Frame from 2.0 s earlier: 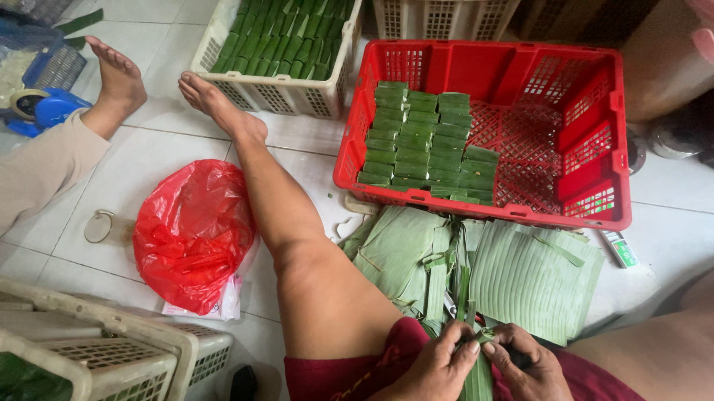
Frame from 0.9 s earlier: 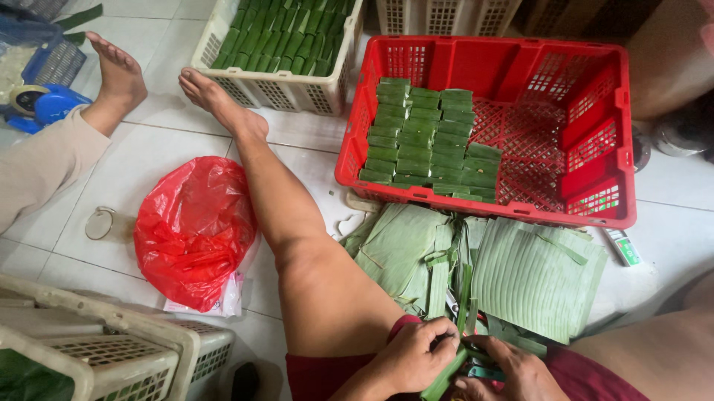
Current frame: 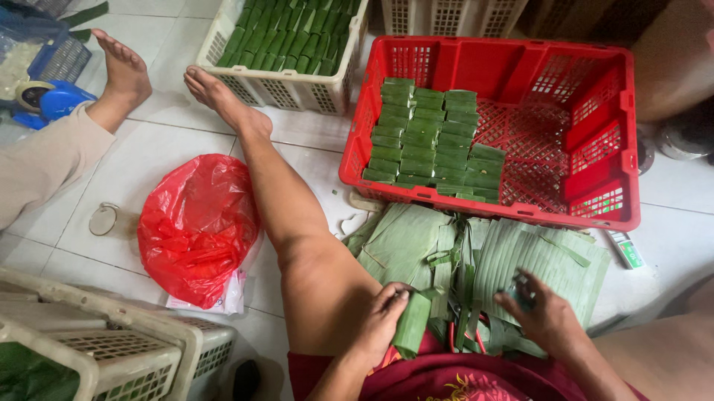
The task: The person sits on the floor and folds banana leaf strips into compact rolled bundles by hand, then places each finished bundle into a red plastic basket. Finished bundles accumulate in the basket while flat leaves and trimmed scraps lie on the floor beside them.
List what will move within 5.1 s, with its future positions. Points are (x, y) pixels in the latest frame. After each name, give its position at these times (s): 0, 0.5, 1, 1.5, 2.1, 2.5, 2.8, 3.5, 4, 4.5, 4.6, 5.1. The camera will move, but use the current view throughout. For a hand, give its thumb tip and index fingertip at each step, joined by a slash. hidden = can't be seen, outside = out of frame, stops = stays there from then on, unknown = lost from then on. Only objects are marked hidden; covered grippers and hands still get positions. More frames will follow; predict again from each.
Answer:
folded banana leaf bundle: (412, 323) (393, 309) (405, 326) (434, 345) hidden hidden hidden hidden hidden hidden hidden hidden
teal stapler: (520, 293) (496, 236) stops
red-handled scissors: (462, 330) (469, 337) (474, 342) (494, 352) (477, 326) stops
small banana leaf wrapper: hidden hidden hidden hidden hidden (412, 246) (412, 246) (413, 225) (438, 244) (424, 227) (422, 216) (423, 205)
short green leaf roll: hidden hidden hidden hidden hidden hidden hidden hidden (481, 144) (481, 144) (481, 144) (462, 139)
left hand: (408, 295)/(414, 297) (375, 288)/(389, 274) (405, 299)/(414, 295) (442, 314)/(444, 314) (22, 392)/outside (368, 247)/(356, 231) (385, 222)/(383, 222) (400, 219)/(389, 213) (431, 229)/(428, 219) (428, 224)/(432, 213) (426, 220)/(431, 206) (417, 218)/(424, 209)
right hand: (497, 300)/(517, 272) (466, 341)/(479, 329) (475, 358)/(479, 316) (488, 366)/(486, 328) (498, 327)/(495, 312) (507, 299)/(498, 278) (504, 297)/(498, 280) (413, 257)/(406, 241) (446, 250)/(466, 227) (476, 191)/(472, 182) (481, 147)/(479, 138) (455, 138)/(463, 130)

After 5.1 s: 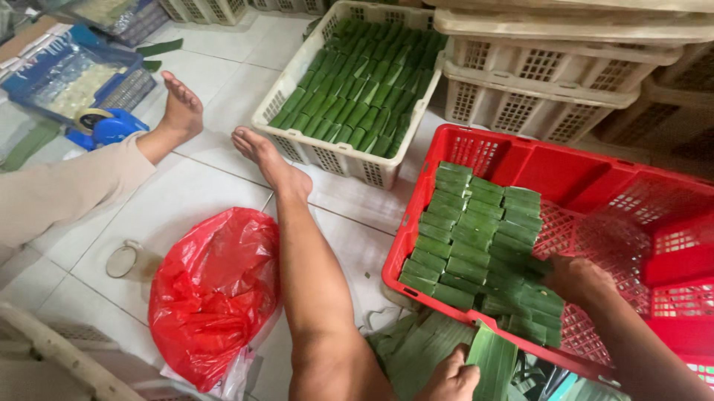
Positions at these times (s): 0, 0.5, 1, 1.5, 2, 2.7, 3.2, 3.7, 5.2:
small banana leaf wrapper: (491, 363) outside outside outside outside outside outside outside outside
short green leaf roll: (535, 267) (564, 324) outside outside outside hidden hidden hidden hidden
left hand: (477, 372)/(487, 359) (467, 387)/(474, 365) outside outside outside outside outside outside outside
right hand: (533, 275)/(541, 263) (305, 236)/(265, 200) (244, 252)/(147, 232) outside outside outside outside outside outside

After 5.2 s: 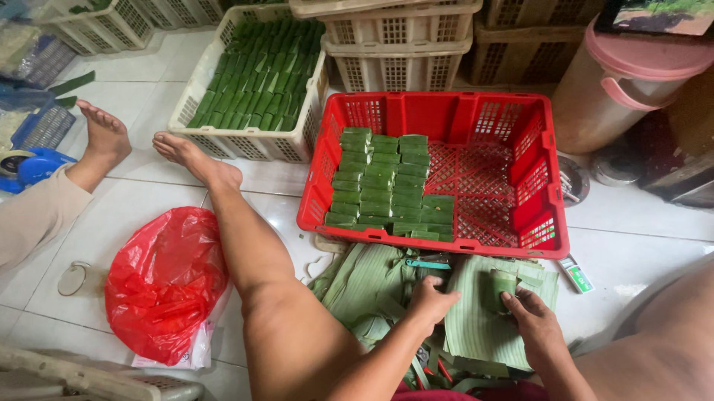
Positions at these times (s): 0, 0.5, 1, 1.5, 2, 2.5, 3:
large banana leaf sheet: (491, 315) (496, 317) (470, 337) (423, 336) (418, 356) (401, 383) (398, 393)
left hand: (460, 293)/(447, 287) (467, 294)/(468, 291) (475, 336)/(467, 309) (432, 345)/(425, 317) (425, 354)/(417, 324) (416, 359)/(415, 337) (403, 358)/(403, 347)
right hand: (508, 295)/(504, 291) (500, 303)/(503, 295) (482, 334)/(474, 322) (445, 364)/(442, 334) (439, 365)/(442, 339) (430, 346)/(424, 334) (434, 347)/(431, 347)

